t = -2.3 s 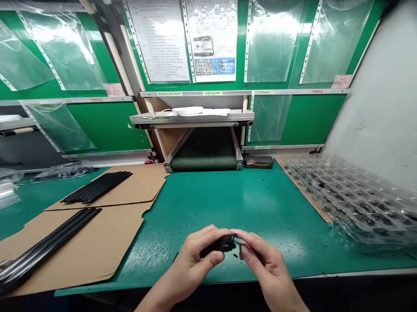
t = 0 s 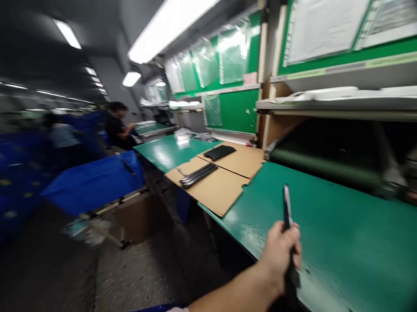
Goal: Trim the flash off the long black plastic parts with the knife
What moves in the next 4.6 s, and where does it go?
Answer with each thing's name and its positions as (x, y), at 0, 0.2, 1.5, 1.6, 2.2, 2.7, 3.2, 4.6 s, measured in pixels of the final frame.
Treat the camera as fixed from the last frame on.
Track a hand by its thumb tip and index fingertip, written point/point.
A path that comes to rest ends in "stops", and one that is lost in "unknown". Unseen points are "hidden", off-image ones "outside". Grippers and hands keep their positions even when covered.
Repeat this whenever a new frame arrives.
long black plastic part: (289, 238) (299, 243) (296, 245) (296, 242) (296, 244) (294, 238) (291, 236) (310, 257)
left hand: (301, 231)/(296, 230) (318, 235)/(308, 231) (305, 226)/(308, 229) (299, 223)/(309, 228) (301, 231)/(308, 239) (304, 227)/(303, 232) (307, 229)/(301, 232) (321, 240)/(322, 252)

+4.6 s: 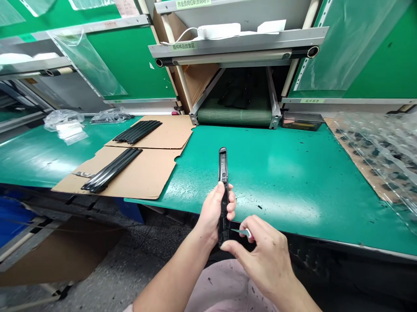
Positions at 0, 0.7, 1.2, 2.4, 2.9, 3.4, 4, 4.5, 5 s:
long black plastic part: (223, 198) (216, 193) (228, 206) (214, 193) (231, 199) (233, 210) (228, 205) (227, 203) (221, 205)
pink-handled trimming knife: (249, 233) (251, 240) (266, 239) (244, 233) (246, 242) (256, 239) (263, 227) (259, 242) (259, 223)
left hand: (227, 181)/(232, 189) (216, 179)/(223, 195) (230, 187)/(234, 206) (209, 177)/(227, 174) (230, 180)/(250, 185) (228, 184)/(244, 188) (225, 181)/(237, 184) (232, 182)/(233, 188) (228, 185)/(226, 198)
right hand: (230, 234)/(245, 238) (240, 235)/(239, 236) (243, 236)/(243, 230) (245, 231)/(243, 243) (240, 240)/(253, 255) (252, 242)/(249, 238) (259, 231)/(255, 223) (251, 243)/(249, 235) (245, 222)/(246, 222)

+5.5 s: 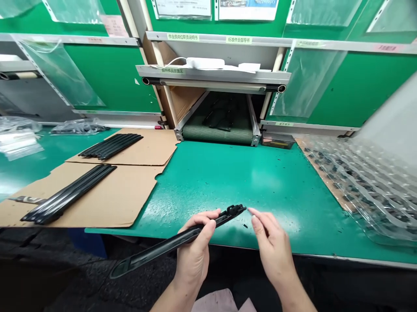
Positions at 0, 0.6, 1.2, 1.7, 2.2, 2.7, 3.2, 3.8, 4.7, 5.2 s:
long black plastic part: (182, 238) (187, 226) (206, 238) (202, 237) (209, 246) (223, 245) (212, 240) (204, 223) (218, 228) (202, 211)
pink-handled trimming knife: (259, 220) (283, 223) (238, 260) (233, 247) (237, 245) (261, 187) (242, 235) (247, 241) (243, 233) (218, 265)
left hand: (213, 223)/(212, 228) (212, 216)/(207, 214) (199, 200)/(212, 211) (197, 200)/(209, 211) (204, 205)/(216, 219) (223, 227)/(230, 247) (214, 244)/(213, 247) (216, 225)/(210, 236) (220, 229)/(215, 234) (199, 190)/(205, 190)
right hand: (254, 217)/(249, 209) (270, 220)/(267, 217) (204, 284)/(225, 276) (232, 252)/(222, 245) (230, 246)/(227, 237) (253, 182)/(250, 179) (226, 244)/(227, 232) (224, 268)/(249, 250) (233, 232)/(236, 241) (205, 259)/(205, 259)

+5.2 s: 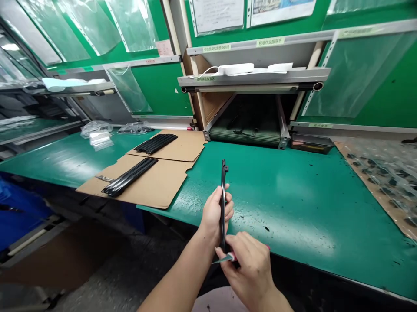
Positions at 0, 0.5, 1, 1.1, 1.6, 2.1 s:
long black plastic part: (223, 205) (215, 203) (212, 202) (212, 204) (215, 203) (224, 215)
pink-handled trimming knife: (236, 256) (241, 254) (235, 259) (237, 248) (245, 246) (253, 228)
left hand: (221, 186)/(226, 187) (214, 182)/(221, 183) (209, 183)/(216, 183) (209, 184)/(216, 183) (214, 182)/(220, 182) (224, 191)/(230, 189)
right hand: (224, 247)/(224, 248) (213, 263)/(232, 265) (224, 268)/(222, 260) (229, 257)/(227, 249) (237, 245)/(234, 237) (242, 226)/(240, 218)

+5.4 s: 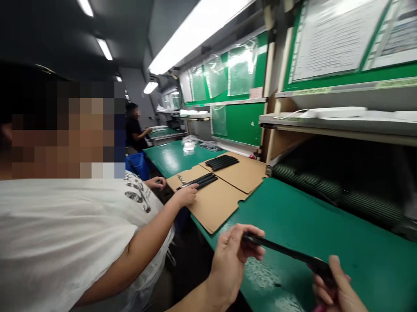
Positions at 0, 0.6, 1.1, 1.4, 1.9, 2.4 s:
long black plastic part: (290, 252) (325, 265) (250, 204) (251, 199) (280, 211) (292, 215)
pink-handled trimming knife: (323, 305) (367, 309) (329, 274) (322, 296) (332, 298) (333, 300)
left hand: (244, 225)/(261, 235) (280, 247)/(291, 249) (246, 203)/(264, 206) (258, 224)/(272, 217) (289, 248)/(295, 235) (295, 254)/(300, 243)
right hand: (329, 258)/(335, 278) (369, 266)/(357, 267) (334, 271)/(311, 256) (290, 276)/(287, 270) (294, 276)/(293, 276) (296, 276)/(294, 281)

